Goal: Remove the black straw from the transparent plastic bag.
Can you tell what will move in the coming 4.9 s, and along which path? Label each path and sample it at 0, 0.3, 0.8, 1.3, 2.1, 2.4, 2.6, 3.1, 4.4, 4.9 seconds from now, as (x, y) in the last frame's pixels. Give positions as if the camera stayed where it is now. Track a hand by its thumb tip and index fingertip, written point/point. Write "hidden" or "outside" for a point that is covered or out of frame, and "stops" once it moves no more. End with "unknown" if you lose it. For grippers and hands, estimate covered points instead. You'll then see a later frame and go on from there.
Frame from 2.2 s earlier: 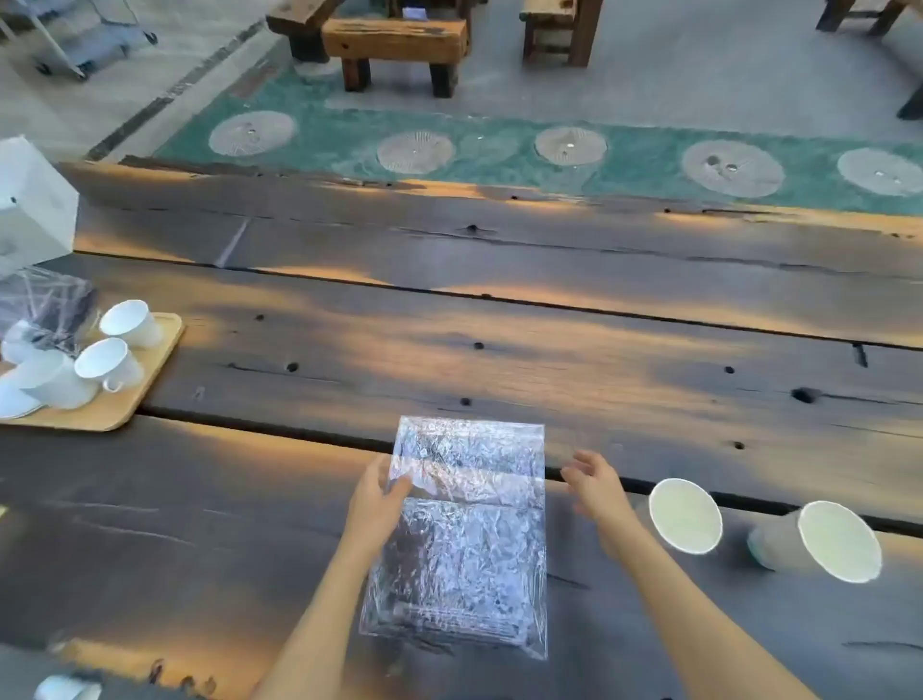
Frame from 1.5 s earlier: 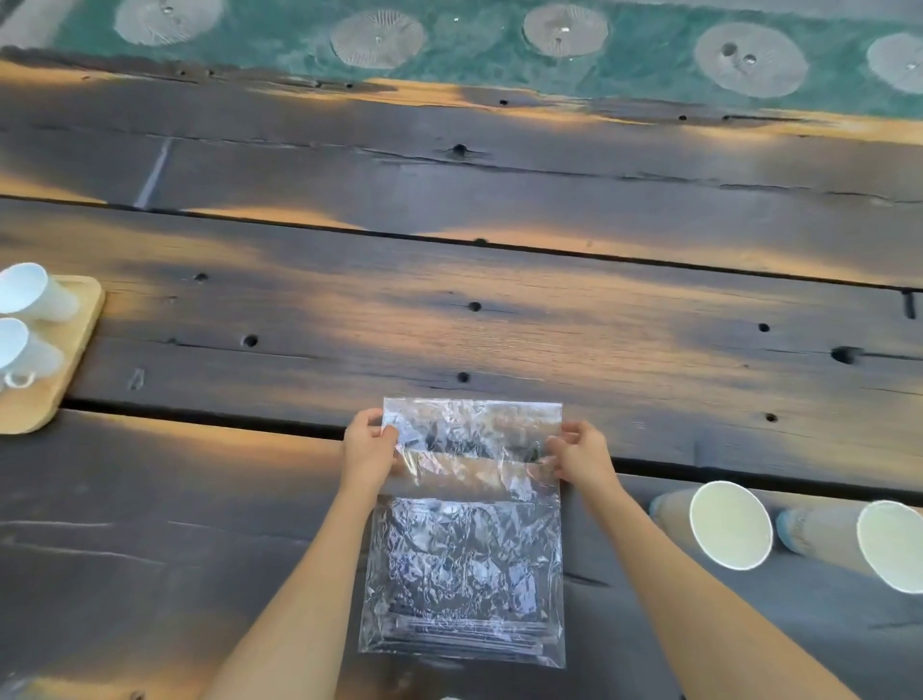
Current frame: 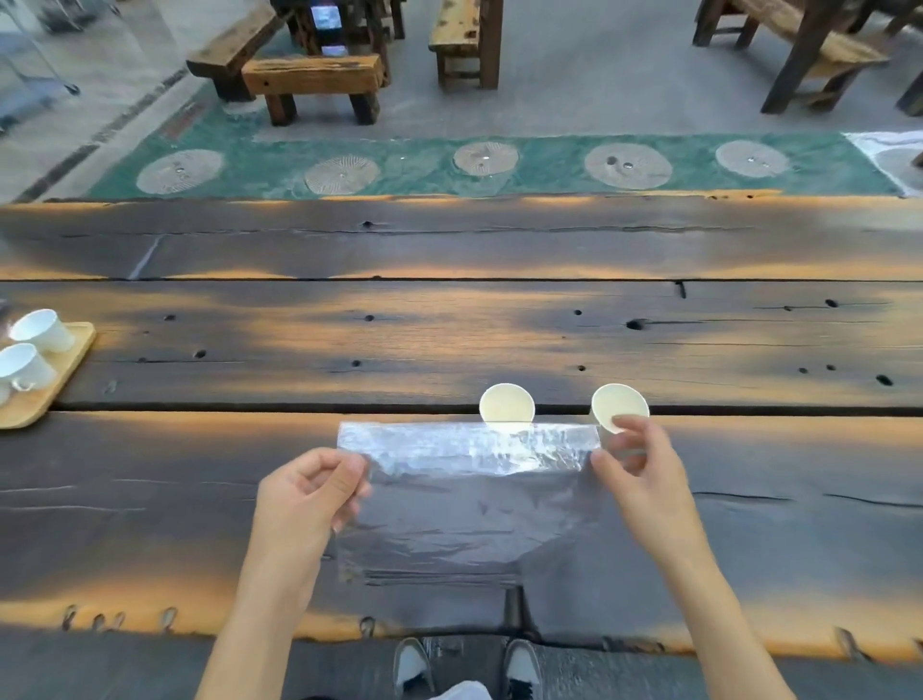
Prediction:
transparent plastic bag: (469, 502) (446, 495) (447, 522) (460, 491) (425, 488) (407, 470) (413, 470) (418, 450) (363, 520) (404, 473)
bunch of black straws: (440, 576) (426, 575) (397, 572) hidden hidden (386, 539) (385, 538) (446, 520) hidden (466, 525)
left hand: (359, 456)/(368, 467) (401, 470)/(405, 476) (383, 453)/(389, 457) (391, 439)/(402, 451) (403, 422)/(398, 444) (331, 385)/(348, 403) (323, 385)/(337, 395) (294, 388)/(305, 395) (404, 386)/(408, 404) (327, 371)/(321, 330)
right hand: (594, 455)/(598, 436) (449, 452)/(441, 431) (419, 430)/(398, 434) (395, 430)/(396, 439) (445, 380)/(448, 392) (554, 404)/(547, 395) (520, 439)/(515, 435) (518, 402)/(517, 430) (465, 419)/(472, 464) (508, 378)/(504, 417)

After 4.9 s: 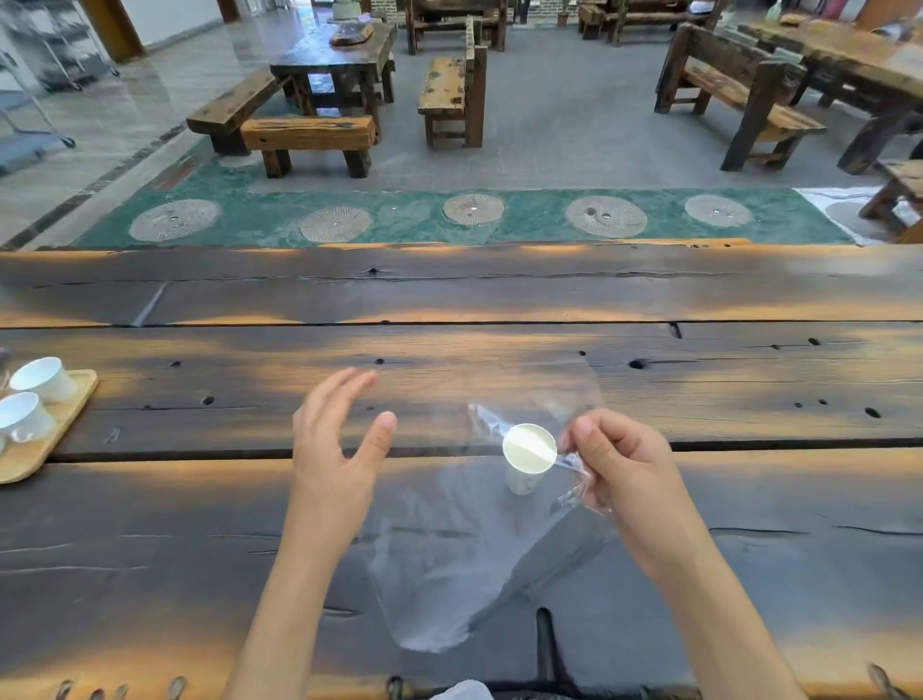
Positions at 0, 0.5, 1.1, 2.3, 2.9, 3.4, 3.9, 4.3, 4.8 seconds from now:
transparent plastic bag: (476, 512) (513, 398) (516, 404) (448, 490) (444, 467) (456, 476) (469, 488) (466, 473) (524, 519)
bunch of black straws: (541, 563) (500, 517) (472, 501) (321, 507) (314, 491) (320, 494) (340, 498) (339, 496) (365, 498)
bunch of transparent straws: hidden hidden (486, 506) (329, 519) (323, 502) (332, 502) (347, 507) (347, 507) (372, 507)
left hand: (387, 414)/(379, 374) (363, 496)/(404, 492) (501, 504)/(514, 477) (345, 488)/(353, 490) (334, 478)/(343, 477) (344, 475)/(350, 480) (363, 477)/(364, 496) (359, 482)/(363, 481) (372, 481)/(384, 483)
right hand: (569, 417)/(564, 454) (626, 350)/(607, 363) (677, 347)/(665, 348) (597, 422)/(591, 431) (600, 416)/(581, 410) (585, 426)/(590, 433) (598, 442)/(604, 457) (596, 421)/(601, 438) (565, 480)/(515, 451)

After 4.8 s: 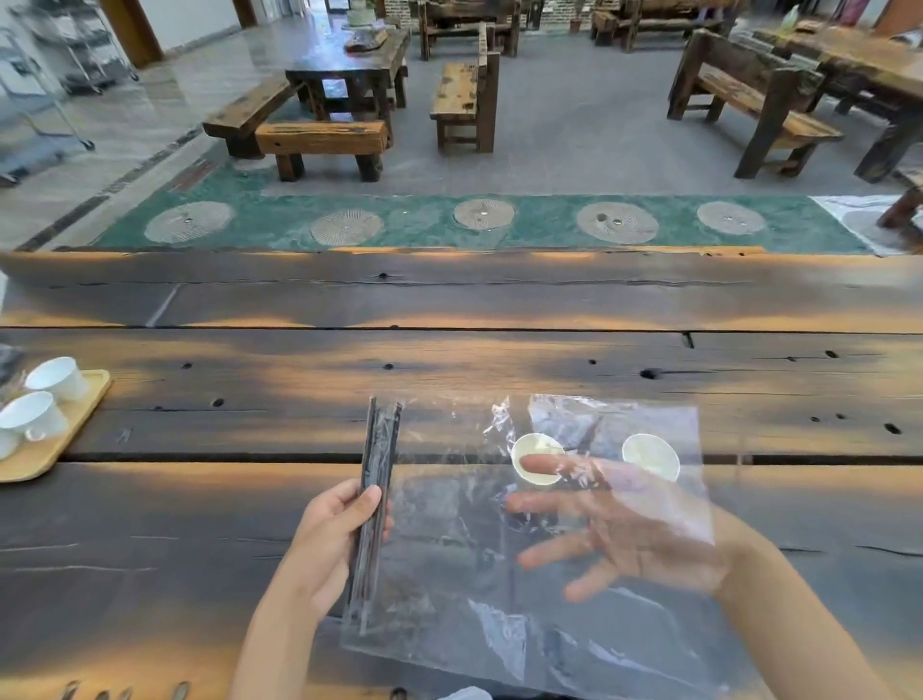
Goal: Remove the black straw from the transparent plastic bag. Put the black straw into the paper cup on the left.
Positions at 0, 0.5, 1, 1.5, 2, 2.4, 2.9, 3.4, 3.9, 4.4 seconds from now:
transparent plastic bag: (534, 534) (572, 583) (559, 580) (557, 583) (533, 523) (443, 524) (310, 508) (316, 487) (325, 490) (323, 477)
bunch of black straws: (372, 508) (430, 512) (458, 519) (459, 544) (490, 488) (472, 454) (476, 397) (438, 477) (439, 495) (439, 494)
bunch of transparent straws: (379, 517) (439, 518) (453, 533) (467, 549) (496, 495) (480, 459) (484, 404) (446, 485) (445, 509) (443, 509)
left hand: (380, 491)/(391, 493) (422, 485)/(445, 486) (432, 492)/(432, 498) (433, 465)/(445, 469) (381, 486)/(392, 491) (313, 527)/(323, 526) (235, 580)/(237, 579) (272, 552)/(274, 558) (281, 584)/(293, 606) (401, 510)/(405, 507)
right hand: (577, 497)/(526, 465) (456, 496)/(445, 476) (443, 493)/(455, 494) (441, 519)/(451, 525) (496, 452)/(491, 464) (471, 430)/(479, 439) (487, 382)/(489, 387) (437, 455)/(444, 459) (435, 473)/(442, 478) (474, 494)/(466, 495)

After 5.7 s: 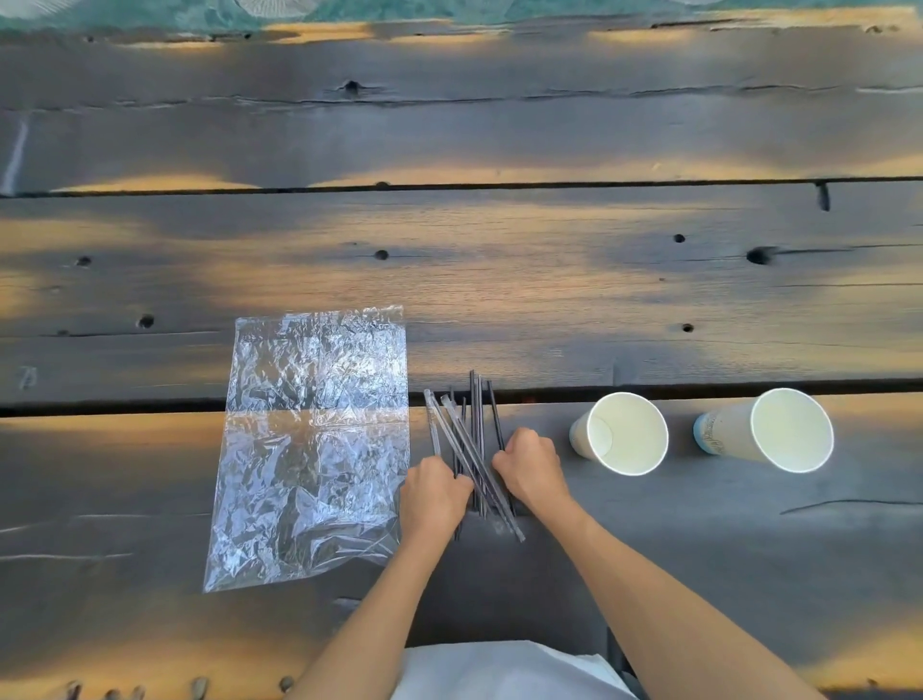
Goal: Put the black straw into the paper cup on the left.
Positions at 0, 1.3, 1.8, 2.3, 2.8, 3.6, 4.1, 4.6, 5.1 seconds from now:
bunch of black straws: (475, 450) (443, 474) (472, 466) (450, 465) (470, 456) (437, 474) (431, 477) (442, 466) (457, 458)
bunch of transparent straws: (479, 465) (491, 451) (509, 459) (516, 472) (520, 472) (523, 481) stops
left hand: (454, 484)/(448, 495) (452, 471)/(447, 480) (479, 468)/(463, 476) (460, 471)/(455, 476) (479, 459)/(469, 465) (450, 471)/(452, 483) (443, 473)/(446, 485) (455, 461)/(458, 475) (478, 457)/(482, 470)
right hand: (507, 455)/(511, 461) (496, 465)/(487, 468) (502, 454)/(497, 453) (501, 453)/(506, 462) (511, 450)/(515, 464) (528, 451)/(531, 456) (497, 462)/(510, 474) (495, 462)/(507, 482) (484, 473)/(487, 486)

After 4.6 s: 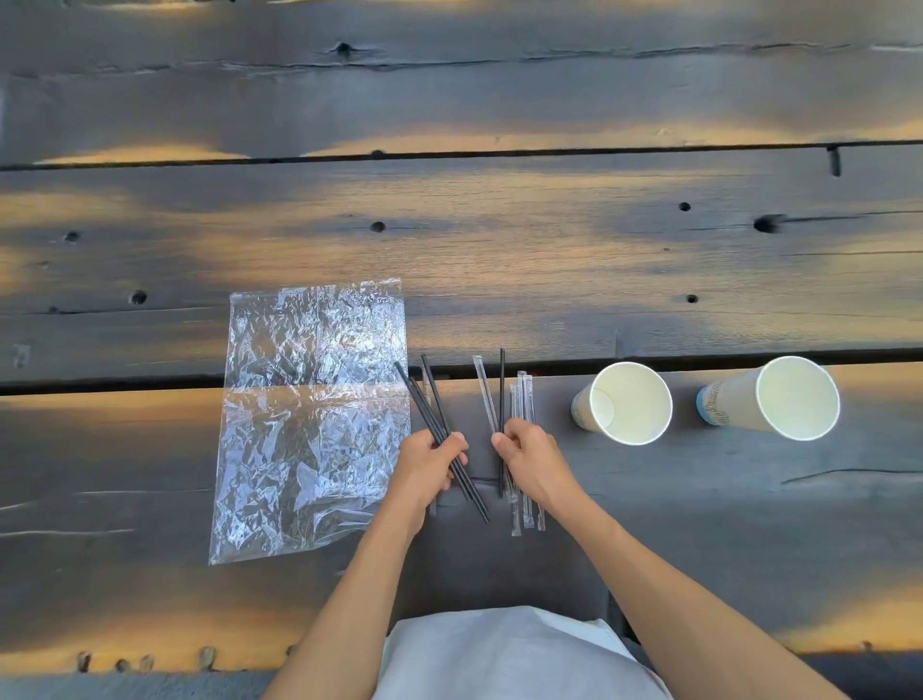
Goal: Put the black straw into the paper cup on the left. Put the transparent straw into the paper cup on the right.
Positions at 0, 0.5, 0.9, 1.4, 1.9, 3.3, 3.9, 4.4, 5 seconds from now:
bunch of black straws: (443, 440) (459, 433) (512, 442) (628, 422) (718, 391) (651, 392) stops
bunch of transparent straws: (524, 450) (524, 450) (524, 450) (524, 450) (524, 450) (493, 449) (494, 458) (503, 450) (682, 482)
left hand: (456, 435)/(459, 449) (479, 430)/(484, 443) (519, 459)/(531, 466) (603, 465)/(597, 476) (549, 465)/(511, 431) (486, 435)/(469, 413) (494, 436)/(500, 433) (504, 455)/(514, 472) (588, 493)/(548, 441)
right hand: (497, 435)/(509, 454) (485, 445)/(489, 458) (488, 438)/(505, 432) (605, 431)/(609, 448) (724, 384)/(721, 390) (504, 430)/(506, 415) (497, 437)/(490, 439) (501, 439)/(502, 448) (711, 476)/(706, 483)

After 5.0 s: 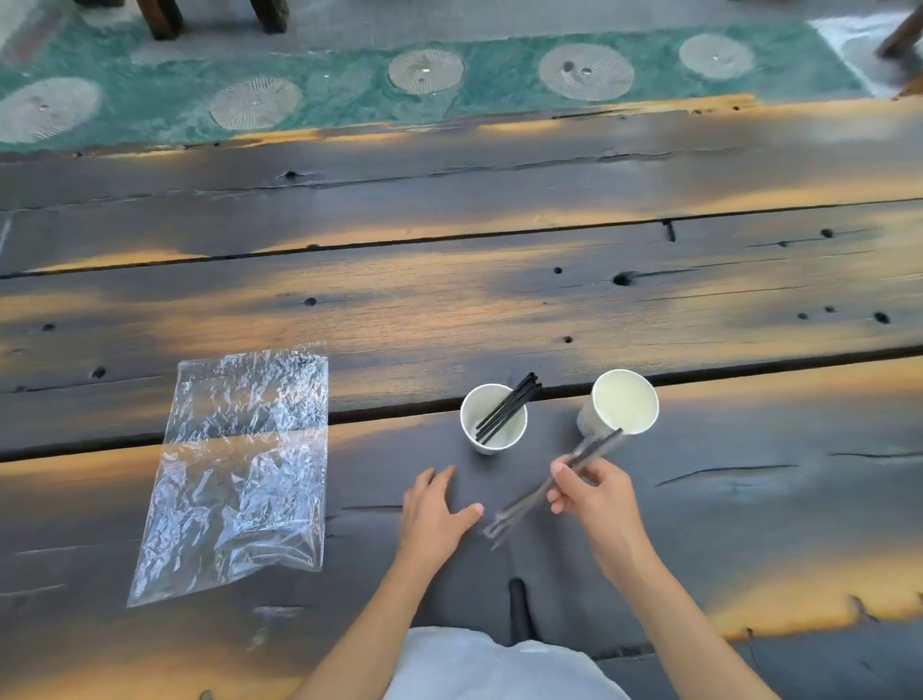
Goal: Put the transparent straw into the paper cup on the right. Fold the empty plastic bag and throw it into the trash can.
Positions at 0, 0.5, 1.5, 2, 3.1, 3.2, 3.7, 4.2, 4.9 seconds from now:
transparent plastic bag: (241, 465) (241, 465) (241, 465) (241, 465) (257, 454) (271, 450) (322, 468) stops
bunch of transparent straws: (555, 485) (704, 435) (636, 390) (643, 397) (643, 397) (643, 397) (643, 397) (643, 397) hidden
left hand: (478, 503)/(447, 465) (526, 525)/(477, 458) (520, 525)/(477, 458) (336, 503)/(319, 478) (170, 575)/(178, 580) (185, 572)/(195, 579) (229, 576)/(206, 603) (222, 436)/(217, 423) (229, 425)/(232, 422)
right hand: (555, 466)/(553, 473) (716, 422)/(707, 425) (647, 391)/(666, 377) (519, 507)/(515, 525) (327, 531)/(323, 543) (347, 515)/(344, 530) (420, 516)/(423, 527) (398, 389)/(393, 382) (390, 378)/(378, 380)

